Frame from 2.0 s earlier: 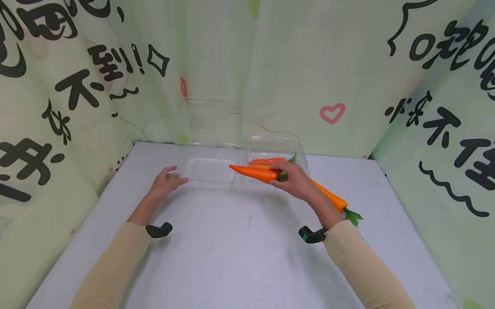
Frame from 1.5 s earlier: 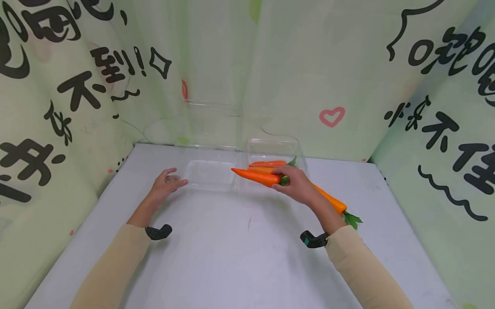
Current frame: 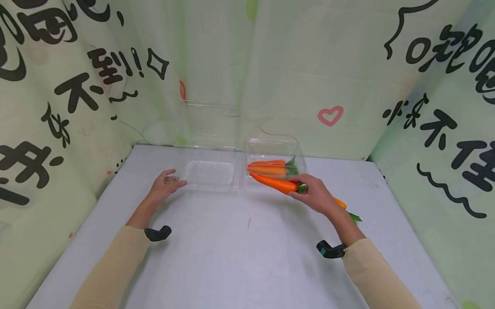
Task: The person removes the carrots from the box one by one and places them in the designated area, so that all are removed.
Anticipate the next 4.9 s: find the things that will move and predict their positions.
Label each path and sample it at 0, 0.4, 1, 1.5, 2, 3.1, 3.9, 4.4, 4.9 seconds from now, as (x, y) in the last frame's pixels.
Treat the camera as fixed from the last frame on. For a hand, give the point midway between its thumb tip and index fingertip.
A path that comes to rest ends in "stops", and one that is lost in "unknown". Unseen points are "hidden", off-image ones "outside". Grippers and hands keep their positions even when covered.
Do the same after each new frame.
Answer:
dark orange carrot: (278, 185) (282, 186) (288, 189) (293, 192) (298, 196) (307, 200) (312, 201) (313, 201) (316, 204)
right hand: (294, 187) (298, 188) (303, 192) (308, 195) (312, 198) (322, 203) (325, 205) (326, 205) (329, 208)

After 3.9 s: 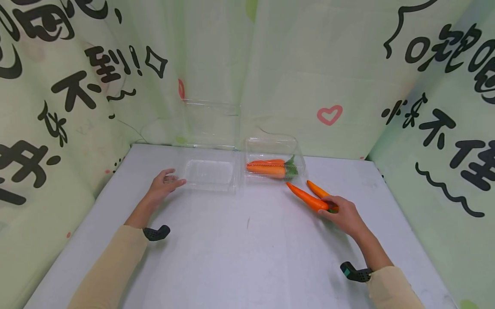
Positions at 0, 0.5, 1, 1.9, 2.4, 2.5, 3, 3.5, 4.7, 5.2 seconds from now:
dark orange carrot: (311, 200) (312, 201) (315, 203) (318, 210) stops
right hand: (324, 204) (325, 205) (328, 207) (332, 214) (333, 211) (333, 210) (328, 200) (324, 196) (318, 190) (315, 187)

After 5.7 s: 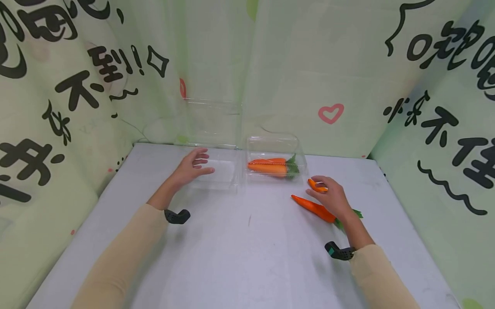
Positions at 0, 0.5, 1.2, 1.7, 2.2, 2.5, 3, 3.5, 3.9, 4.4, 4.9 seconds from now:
left hand: (219, 159) (224, 160) (232, 162) (238, 162) (244, 163) (247, 163) (249, 164) (250, 164) (250, 164) (253, 163) (257, 160)
right hand: (314, 183) (311, 182) (310, 181) (310, 180) (311, 179) (310, 178) (310, 176) (308, 173) (308, 170) (306, 166) (303, 165)

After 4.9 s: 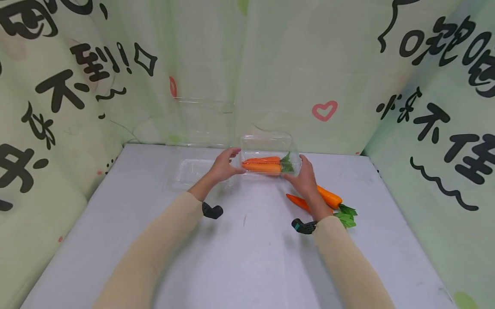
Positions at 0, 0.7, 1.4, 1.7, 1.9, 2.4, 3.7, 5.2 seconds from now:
left hand: (251, 159) (254, 159) (255, 159) (255, 159) (255, 159) (256, 159) (258, 157) (253, 140)
right hand: (298, 164) (298, 164) (298, 163) (298, 164) (300, 165) (302, 166) (312, 166) (307, 169)

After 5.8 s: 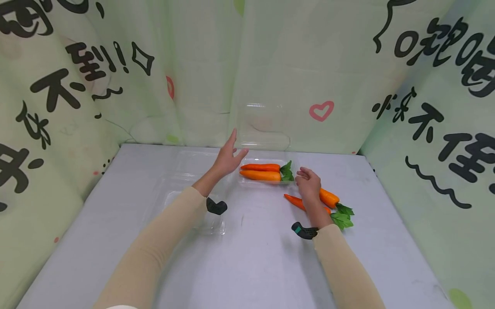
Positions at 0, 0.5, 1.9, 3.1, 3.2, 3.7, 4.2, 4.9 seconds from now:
left hand: (249, 139) (253, 147) (252, 160) (251, 167) stops
right hand: (304, 171) (305, 172) (289, 165) (280, 175) (279, 175) (278, 176) (278, 174) (279, 171)

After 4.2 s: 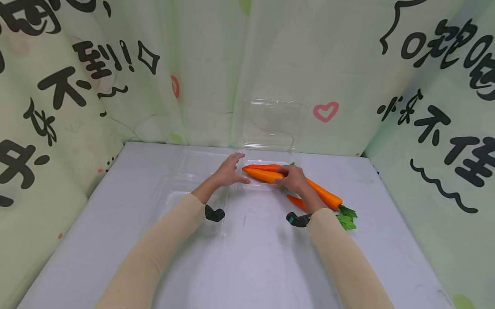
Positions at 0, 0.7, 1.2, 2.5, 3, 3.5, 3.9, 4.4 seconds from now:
light orange carrot: (265, 175) (266, 172) (269, 170) (281, 171) (287, 174) (291, 175) (293, 176) (295, 177)
right hand: (281, 175) (282, 172) (285, 171) (296, 172) (303, 175) (307, 177) (309, 178) (311, 179)

